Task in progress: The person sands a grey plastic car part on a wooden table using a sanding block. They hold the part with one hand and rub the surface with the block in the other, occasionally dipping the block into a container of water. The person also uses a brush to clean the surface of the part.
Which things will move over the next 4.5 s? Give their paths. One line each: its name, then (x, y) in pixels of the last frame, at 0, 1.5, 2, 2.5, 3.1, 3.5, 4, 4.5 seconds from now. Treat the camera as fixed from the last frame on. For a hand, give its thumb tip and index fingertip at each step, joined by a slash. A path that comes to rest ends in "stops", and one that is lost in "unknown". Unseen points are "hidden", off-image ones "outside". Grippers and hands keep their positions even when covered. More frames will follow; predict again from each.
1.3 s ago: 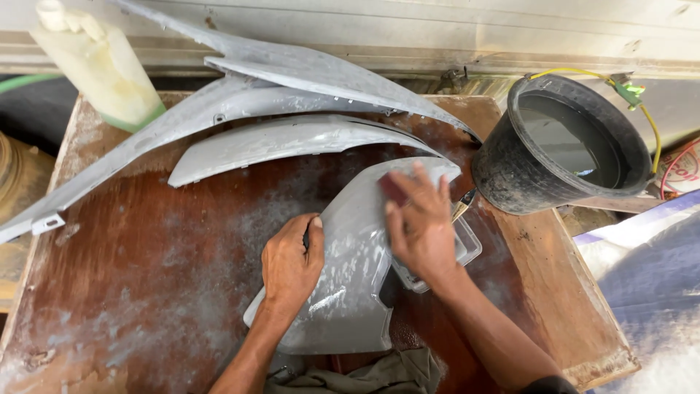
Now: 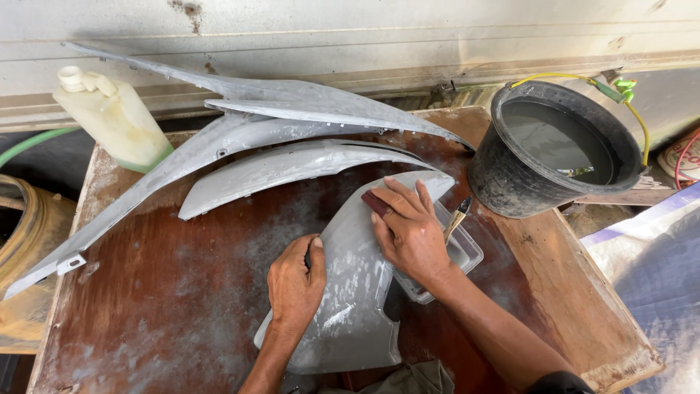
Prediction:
maroon sanding block: (376, 202) (372, 185) (367, 186) (362, 188) (374, 187) (374, 192) (402, 175) (393, 196)
right hand: (376, 218)/(370, 203) (373, 197)/(371, 191) (368, 197)/(368, 196) (364, 201)/(361, 193) (377, 199)/(373, 197) (377, 206)/(373, 202) (405, 187)/(398, 196) (392, 212)/(402, 238)

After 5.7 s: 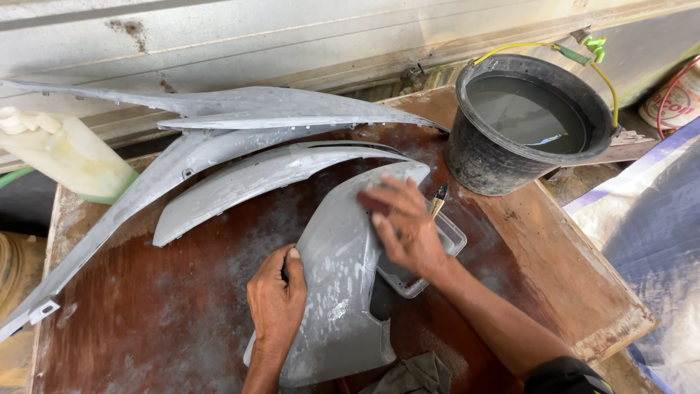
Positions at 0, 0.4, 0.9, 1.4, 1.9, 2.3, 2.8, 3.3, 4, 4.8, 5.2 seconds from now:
wide grey plastic body panel: (337, 270) (337, 272) (339, 269) (341, 267) (342, 266) (339, 269) (335, 271) (335, 270) (339, 268) (352, 271) (355, 273)
maroon sanding block: (374, 204) (368, 205) (370, 213) (379, 200) (381, 196) (374, 209) (370, 199) (365, 213) (427, 212) (451, 189) (395, 143)
paintbrush with black-tipped handle: (434, 210) (434, 210) (434, 210) (434, 210) (434, 210) (434, 210) (434, 210) (434, 210) (434, 210) (464, 195) (412, 143)
left hand: (292, 256)/(291, 250) (291, 256)/(292, 249) (294, 257)/(295, 249) (296, 257)/(296, 250) (296, 257)/(298, 249) (294, 259)/(294, 251) (290, 255)/(297, 249) (291, 255)/(296, 249) (289, 260)/(281, 240) (373, 239)/(364, 216) (364, 237)/(345, 209)
right hand: (374, 217)/(374, 233) (370, 221)/(373, 240) (373, 225)/(364, 223) (382, 212)/(371, 212) (385, 211)/(385, 226) (376, 220)/(365, 212) (369, 210)/(369, 215) (365, 225)/(364, 227) (434, 222)/(436, 230) (442, 200)/(456, 216) (391, 157)/(399, 170)

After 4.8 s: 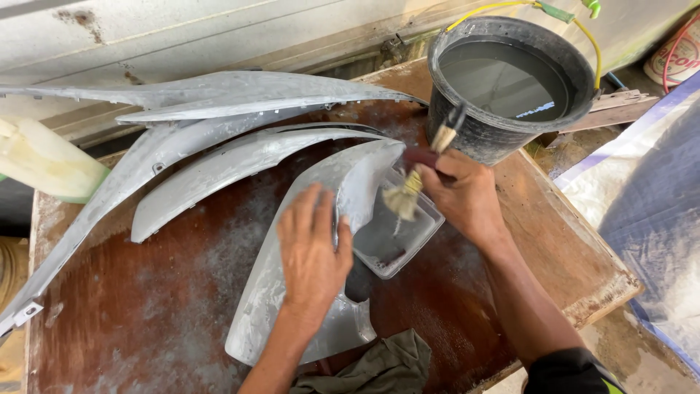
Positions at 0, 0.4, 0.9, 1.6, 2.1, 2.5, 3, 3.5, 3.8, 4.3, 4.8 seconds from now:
wide grey plastic body panel: (323, 250) (326, 251) (326, 245) (331, 241) stops
maroon sanding block: (420, 159) (357, 113) (420, 124) (419, 160) (403, 123) (410, 152) (428, 126) (429, 122) (430, 141) (410, 185) (387, 167)
paintbrush with black-tipped handle: (425, 164) (368, 112) (433, 122) (429, 160) (412, 122) (419, 150) (436, 126) (436, 124) (439, 143) (417, 188) (391, 167)
left hand: (342, 216)/(332, 193) (333, 214)/(311, 186) (344, 204)/(323, 175) (354, 198)/(336, 168) (356, 197)/(340, 166) (363, 208)/(341, 165) (367, 211)/(333, 164) (367, 211)/(333, 166) (364, 207)/(330, 166) (343, 202)/(329, 172) (339, 204)/(321, 172)
right hand: (411, 171)/(426, 186) (355, 129)/(365, 142) (409, 158)/(415, 165) (420, 176)/(425, 178) (394, 136)/(408, 147) (408, 165)/(417, 170) (420, 137)/(431, 146) (421, 132)/(428, 135) (422, 154)/(429, 157) (409, 195)/(411, 192) (378, 178)/(391, 182)

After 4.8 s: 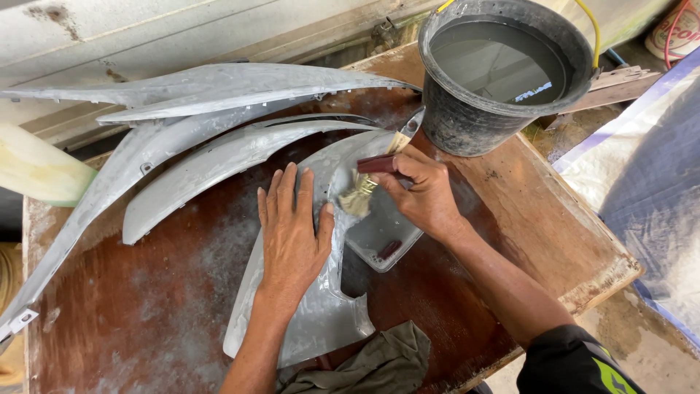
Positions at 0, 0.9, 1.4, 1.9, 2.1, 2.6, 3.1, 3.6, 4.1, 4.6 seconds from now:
wide grey plastic body panel: (324, 247) (323, 254) (316, 258) (312, 257) (308, 259) (304, 262) (309, 258) (316, 243) stops
maroon sanding block: (375, 165) (406, 187) (354, 225) (348, 218) (342, 246) (338, 255) (335, 218) (359, 175) (374, 160) (389, 149)
paintbrush with black-tipped handle: (382, 164) (421, 195) (428, 194) stops
left hand: (328, 204)/(309, 173) (316, 236)/(270, 201) (294, 231)/(265, 212) (293, 229)/(268, 210) (291, 229)/(266, 210) (289, 227)/(264, 208) (289, 235)/(261, 213) stops
right hand: (366, 177)/(379, 180) (407, 201)/(410, 202) (358, 254)/(344, 218) (351, 251)/(338, 211) (348, 281)/(333, 240) (340, 292)/(324, 247) (336, 254)/(327, 211) (357, 214)/(357, 168) (364, 197)/(373, 154) (377, 175)/(388, 153)

